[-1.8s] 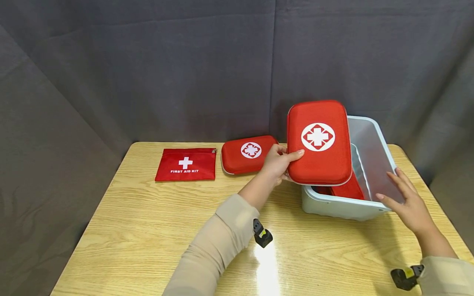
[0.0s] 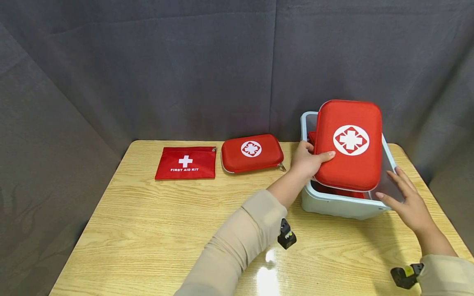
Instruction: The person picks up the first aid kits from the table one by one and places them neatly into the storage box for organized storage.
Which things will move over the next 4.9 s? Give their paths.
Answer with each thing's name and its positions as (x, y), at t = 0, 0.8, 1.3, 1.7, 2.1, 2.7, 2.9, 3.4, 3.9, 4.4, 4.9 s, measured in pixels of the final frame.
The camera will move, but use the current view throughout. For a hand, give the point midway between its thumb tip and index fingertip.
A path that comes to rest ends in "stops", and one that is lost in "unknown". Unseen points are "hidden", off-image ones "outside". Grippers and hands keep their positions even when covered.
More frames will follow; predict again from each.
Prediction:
large red hard-shell first aid case: (348, 145) (351, 153) (349, 157) (347, 163) (353, 168) stops
left hand: (320, 152) (326, 157) (326, 158) (325, 162) (320, 158) (296, 154) (287, 155) (267, 158) (251, 161) (240, 163) (230, 164)

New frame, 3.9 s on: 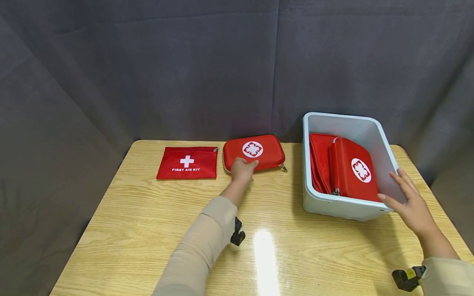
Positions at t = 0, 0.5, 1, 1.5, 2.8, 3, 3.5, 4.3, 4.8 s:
left hand: (252, 161) (241, 163) (232, 164) (232, 165) (232, 164) (232, 164) (233, 163) (227, 159) (227, 157)

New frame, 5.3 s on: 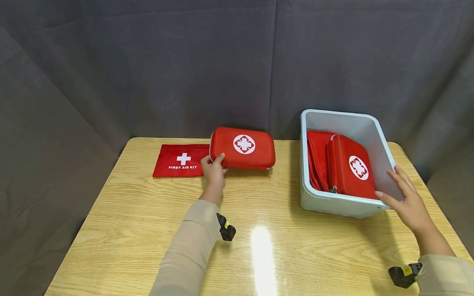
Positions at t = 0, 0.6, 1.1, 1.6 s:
narrow red hard-shell first aid case: (243, 149) (246, 143) (248, 137) hidden
left hand: (220, 153) (220, 148) (220, 143) unknown

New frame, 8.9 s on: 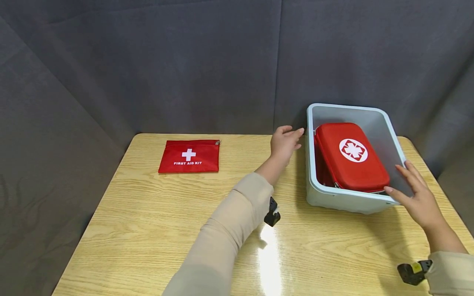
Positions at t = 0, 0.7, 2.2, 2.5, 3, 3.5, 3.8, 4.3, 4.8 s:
left hand: (296, 129) (274, 135) (227, 144) (219, 145) (206, 150) (198, 154) (191, 157) (182, 161) (173, 165)

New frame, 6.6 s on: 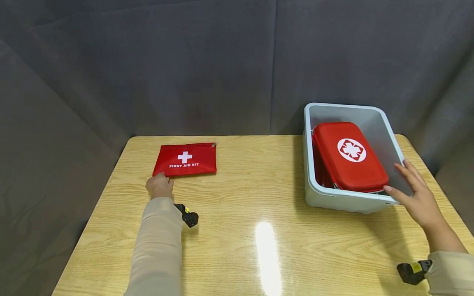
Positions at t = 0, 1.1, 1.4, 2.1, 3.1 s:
flat red first aid kit pouch: (186, 160) (181, 156) (183, 155) (193, 149) hidden
left hand: (164, 173) (159, 163) (160, 160) (170, 151) unknown

